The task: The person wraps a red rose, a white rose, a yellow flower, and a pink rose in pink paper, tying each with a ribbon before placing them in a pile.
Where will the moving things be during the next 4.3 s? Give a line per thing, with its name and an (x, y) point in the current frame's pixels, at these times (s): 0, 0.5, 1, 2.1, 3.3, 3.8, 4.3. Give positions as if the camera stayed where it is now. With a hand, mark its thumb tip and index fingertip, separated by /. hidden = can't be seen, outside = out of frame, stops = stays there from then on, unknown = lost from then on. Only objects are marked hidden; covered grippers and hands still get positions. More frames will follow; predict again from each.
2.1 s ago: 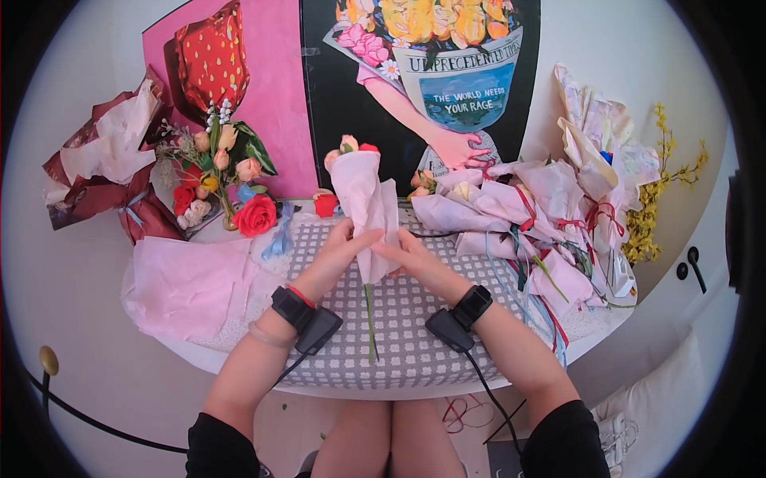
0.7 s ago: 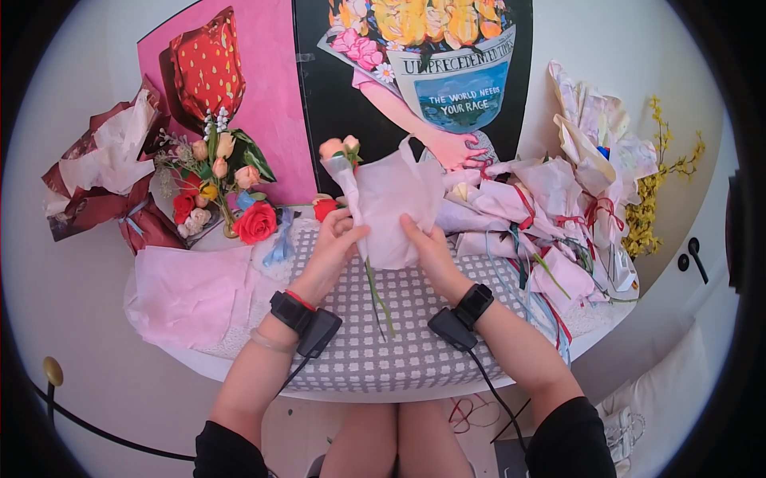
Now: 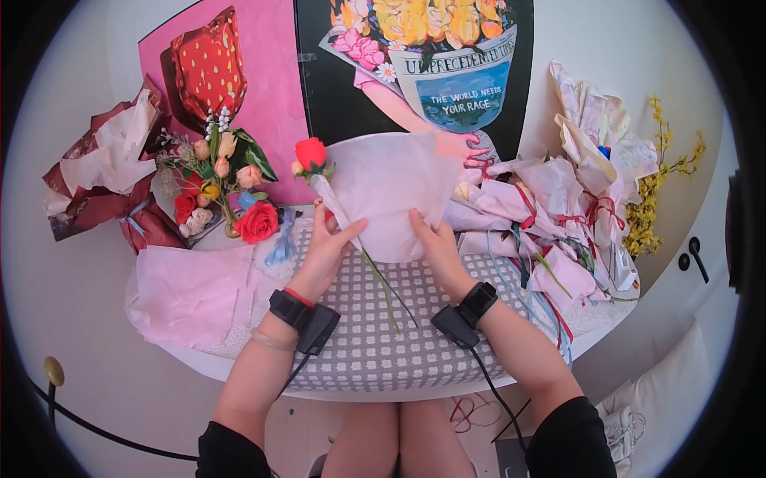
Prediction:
pink wrapping paper sheet: (393, 195) (400, 180) (450, 146) (414, 184) (371, 231) (363, 231) (368, 238)
red rose with peach bud sprig: (315, 171) (313, 193) (327, 193) (242, 77) (363, 53) (333, 72) (298, 130)
left hand: (364, 223)/(346, 198) (339, 216)/(336, 211) (336, 218)/(339, 205) (274, 80)/(283, 87) (372, 76)/(378, 97) (357, 80)/(362, 103) (342, 129)/(339, 139)
right hand: (413, 212)/(405, 210) (438, 199)/(428, 197) (476, 189)/(468, 187) (445, 200)/(428, 202) (387, 247)/(378, 255) (387, 248)/(377, 255) (384, 250)/(376, 261)

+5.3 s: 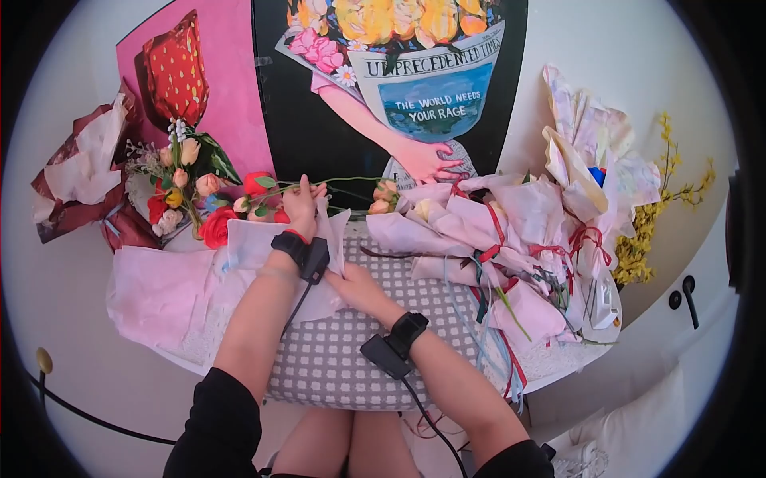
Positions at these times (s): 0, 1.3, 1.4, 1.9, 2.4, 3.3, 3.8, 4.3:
pink wrapping paper sheet: (266, 249) (282, 262) (274, 260) (241, 271) (165, 253) (150, 285) (157, 294) (157, 294)
left hand: (305, 175)/(311, 188) (230, 261)/(204, 224) (208, 268)/(201, 235) (187, 281)/(189, 253) (115, 256)/(113, 243) (195, 310)/(199, 287) (187, 311)/(187, 286) (164, 298)/(160, 278)
right hand: (325, 273)/(327, 278) (338, 258)/(323, 252) (344, 256)/(326, 249) (323, 286)/(314, 275) (327, 296)/(317, 292) stops

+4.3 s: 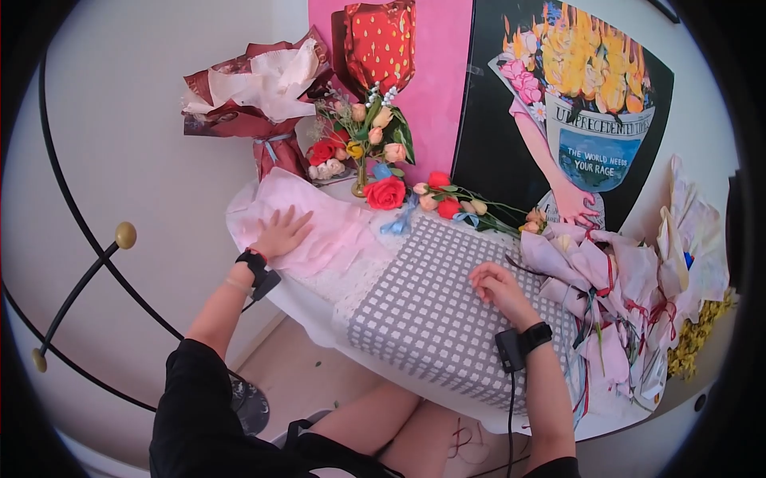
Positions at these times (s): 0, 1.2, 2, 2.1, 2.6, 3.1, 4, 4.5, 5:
white rose: hidden (571, 242) (571, 242) (571, 242) (571, 242) (571, 242) (478, 174) (492, 176) (487, 194)
pink wrapping paper sheet: (591, 265) (591, 265) (591, 265) (591, 265) (591, 265) (591, 265) (480, 213) (495, 211) (490, 228)
red ribbon: (607, 290) (607, 290) (607, 290) (607, 290) hidden hidden (477, 256) (487, 255) (488, 277)
left hand: (308, 233)/(308, 214) (497, 248)/(498, 256) (496, 249)/(495, 260) (496, 248)/(495, 258) (495, 252)/(492, 263) (495, 253)/(491, 264) (482, 232)/(490, 249) (484, 227)/(497, 241) (489, 261)/(477, 271)
right hand: (481, 283)/(472, 278) (487, 275)/(480, 273) (485, 275)/(475, 275) (486, 275)/(476, 274) (596, 254)/(597, 251) (614, 288)/(625, 280) (486, 237)/(471, 247) (503, 236)/(479, 254) (499, 255)/(482, 266)

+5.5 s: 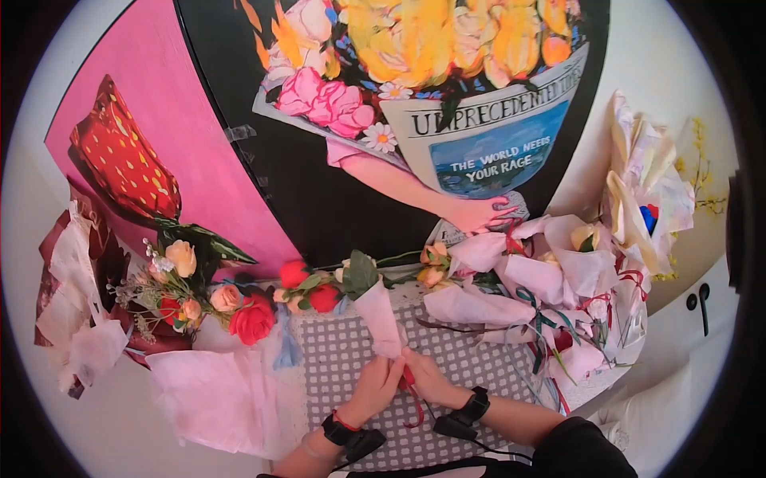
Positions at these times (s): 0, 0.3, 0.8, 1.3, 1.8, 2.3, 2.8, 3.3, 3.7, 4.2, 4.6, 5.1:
white rose: (357, 272) (357, 273) (370, 285) (388, 282) (379, 297) (347, 319) (388, 305) (366, 306) (307, 303) (397, 297) (508, 287) (467, 295)
pink wrapping paper sheet: (379, 320) (380, 318) (381, 316) (386, 318) (386, 331) (372, 339) (391, 335) (383, 333) (334, 326) (392, 330) (472, 317) (444, 330)
red ribbon: (407, 376) (409, 379) (404, 394) (384, 414) (378, 416) (381, 434) (394, 428) (399, 425) (398, 448) (415, 443) (427, 443) (432, 466)
left hand: (401, 360)/(396, 358) (402, 359)/(394, 352) (388, 347)/(392, 343) (372, 348)/(403, 337) (381, 360)/(406, 350) (373, 361)/(396, 358) (389, 359)/(406, 360) (393, 359)/(405, 356) (344, 335)/(356, 334) (392, 354)/(399, 352) (393, 355)/(400, 370) (406, 369)/(415, 364)
right hand: (406, 351)/(395, 367) (405, 350)/(392, 366) (402, 353)/(389, 368) (395, 368)/(388, 370) (401, 364)/(386, 375) (403, 386)/(405, 384) (441, 347)/(434, 357) (415, 385)/(420, 383) (429, 437)/(440, 435) (433, 359)/(423, 367) (470, 340)/(455, 339) (458, 356)/(439, 356)

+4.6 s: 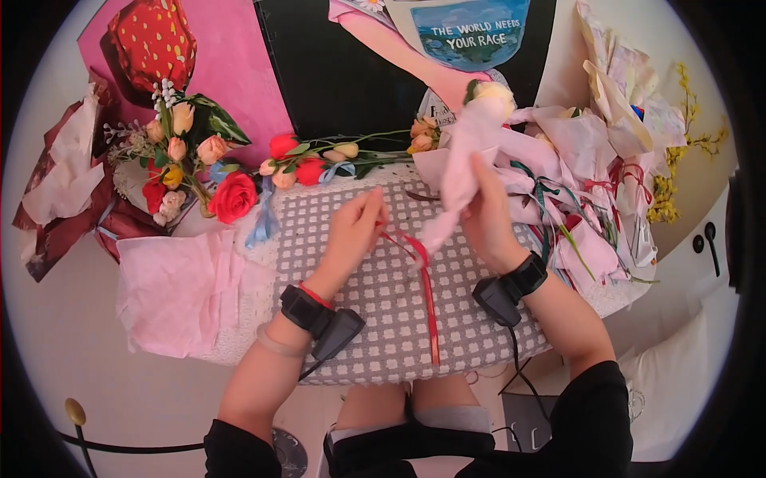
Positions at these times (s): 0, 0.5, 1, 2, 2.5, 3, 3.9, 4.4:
white rose: (492, 98) (450, 95) (454, 103) (386, 83) (352, 83) (456, 95) (454, 114) (422, 114)
pink wrapping paper sheet: (464, 161) (435, 167) (431, 170) (404, 189) (409, 181) (361, 184) (390, 222) (414, 231)
red ribbon: (419, 253) (430, 279) stops
left hand: (377, 193)/(385, 222) (391, 198)/(403, 209) (409, 207)/(418, 214) (402, 201)/(390, 176) (370, 181)/(369, 174) (386, 205)/(391, 190) (399, 233)/(399, 204) (370, 181)/(375, 157)
right hand: (462, 162)/(446, 168) (450, 173)/(430, 183) (433, 190)/(419, 190) (438, 189)/(424, 183) (481, 164)/(447, 153) (466, 162)/(440, 164) (447, 182)/(431, 178) (446, 186)/(429, 168)

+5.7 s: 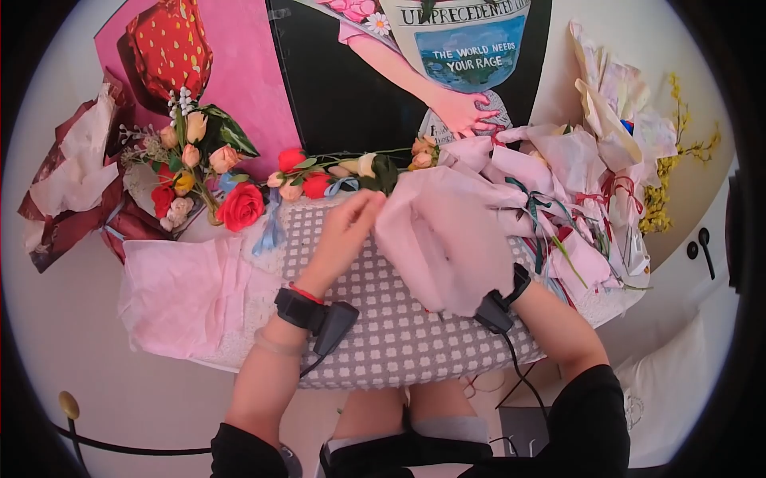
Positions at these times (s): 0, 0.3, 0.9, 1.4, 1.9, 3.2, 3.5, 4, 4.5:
white rose: (373, 167) (351, 186) (370, 141) (384, 151) (400, 148) (290, 101) (331, 143) (336, 201) hidden
pink wrapping paper sheet: (445, 239) (411, 269) (380, 300) (378, 318) (357, 305) (426, 291) (426, 284) (409, 246) (415, 194)
left hand: (372, 195)/(376, 208) (372, 210)/(367, 223) (386, 205)/(374, 193) (398, 217)/(381, 203) (400, 214)/(383, 199) (411, 269)/(425, 259) (405, 262)/(415, 252) (372, 210)/(387, 208) (296, 160)/(329, 202)
right hand: (423, 228)/(416, 198) (415, 224)/(403, 217) (413, 221)/(402, 227) (466, 178)/(437, 156) (408, 245)/(399, 242) (356, 116)/(362, 114) (402, 135)/(400, 131) (454, 214)/(425, 166) (465, 190)/(449, 164)

